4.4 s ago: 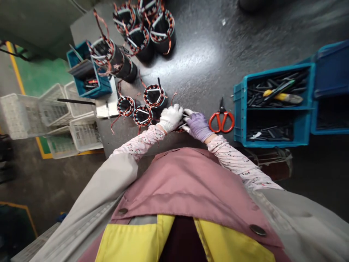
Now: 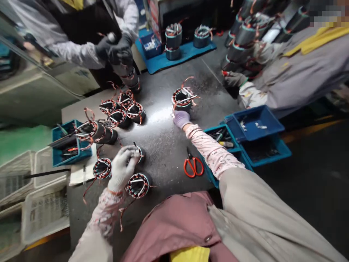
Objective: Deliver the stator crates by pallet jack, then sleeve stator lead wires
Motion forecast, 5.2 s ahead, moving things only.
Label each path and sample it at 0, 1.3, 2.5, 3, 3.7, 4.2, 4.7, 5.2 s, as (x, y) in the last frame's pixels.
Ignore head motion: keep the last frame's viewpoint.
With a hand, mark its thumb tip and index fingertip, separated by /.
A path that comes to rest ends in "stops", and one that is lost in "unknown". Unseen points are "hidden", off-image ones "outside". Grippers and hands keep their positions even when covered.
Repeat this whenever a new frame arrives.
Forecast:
stator with copper windings: (183, 99) (164, 176) (166, 176) (160, 176) (163, 177) (163, 176) stops
thin black insulating sleeve: hidden hidden hidden hidden (184, 176) (180, 173) (178, 174) hidden
left hand: (137, 152)/(139, 155) (169, 180)/(166, 179) (169, 182)/(167, 181) (165, 181)/(162, 180) (166, 183)/(165, 183) (167, 185)/(166, 185) (166, 186)/(166, 186) (166, 181)/(166, 181)

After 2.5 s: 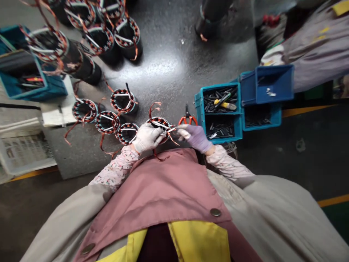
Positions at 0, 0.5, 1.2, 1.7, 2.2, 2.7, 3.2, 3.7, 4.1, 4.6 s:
thin black insulating sleeve: hidden hidden (178, 131) (173, 128) (170, 130) hidden hidden hidden hidden hidden
left hand: (162, 134)/(160, 134) (159, 133)/(154, 132) (160, 135)/(158, 135) (161, 136)/(159, 137) (160, 137)/(159, 137) (160, 133)/(159, 134) (137, 118)/(138, 124) (139, 121)/(141, 124) (142, 121)/(143, 119) (158, 135)/(162, 131)
right hand: (175, 128)/(172, 125) (208, 123)/(209, 124) (185, 125)/(186, 127) (173, 128)/(172, 128) (174, 131)/(172, 130) (172, 120)/(172, 123) (150, 118)/(148, 117) (155, 119)/(151, 113) (154, 97)/(153, 104) (166, 134)/(159, 126)

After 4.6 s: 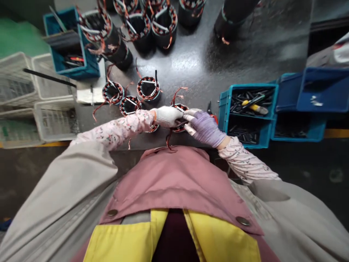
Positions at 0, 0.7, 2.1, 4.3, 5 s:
stator with copper windings: (179, 118) (178, 117) (178, 121) (173, 88) (173, 88)
thin black insulating sleeve: hidden (184, 116) hidden (186, 85) (186, 85)
left hand: (177, 126)/(181, 124) (171, 123)/(172, 122) (189, 123)/(183, 130) (180, 128)/(175, 129) (173, 135)/(172, 137)
right hand: (185, 127)/(180, 118) (186, 130)/(178, 129) (182, 126)/(178, 122) (177, 126)/(176, 122) (174, 131)/(174, 124)

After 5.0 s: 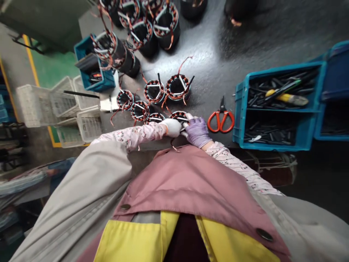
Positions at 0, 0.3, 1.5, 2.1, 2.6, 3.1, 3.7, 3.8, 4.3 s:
black and green marker pen: (283, 90) (283, 90) (283, 90) (283, 90) hidden hidden (189, 112) (183, 117) (184, 123)
thin black insulating sleeve: (184, 128) (189, 116) (189, 116) (189, 116) (189, 116) (189, 116) (189, 116) hidden hidden
left hand: (182, 135)/(181, 137) (181, 116)/(180, 117) (241, 135)/(242, 133) (214, 134)/(213, 130) unknown
right hand: (183, 131)/(184, 124) (198, 117)/(197, 112) (244, 135)/(240, 132) outside unknown

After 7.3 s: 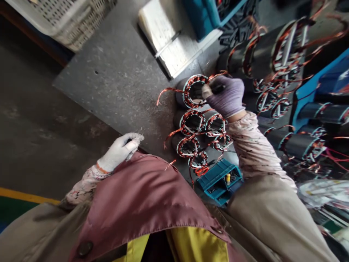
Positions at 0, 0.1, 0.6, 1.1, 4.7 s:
stator with copper windings: (187, 146) (187, 146) (187, 146) (187, 146) outside
stator with copper windings: (198, 160) (198, 160) (198, 160) (198, 160) outside
black and green marker pen: (213, 90) (209, 92) (246, 175) (217, 199) hidden
left hand: (141, 140)/(142, 139) (139, 140)/(140, 138) (183, 168)/(188, 144) (219, 185)/(215, 171) outside
right hand: (202, 88)/(207, 91) (197, 90)/(202, 92) (232, 158)/(228, 159) (221, 193)/(210, 192) outside

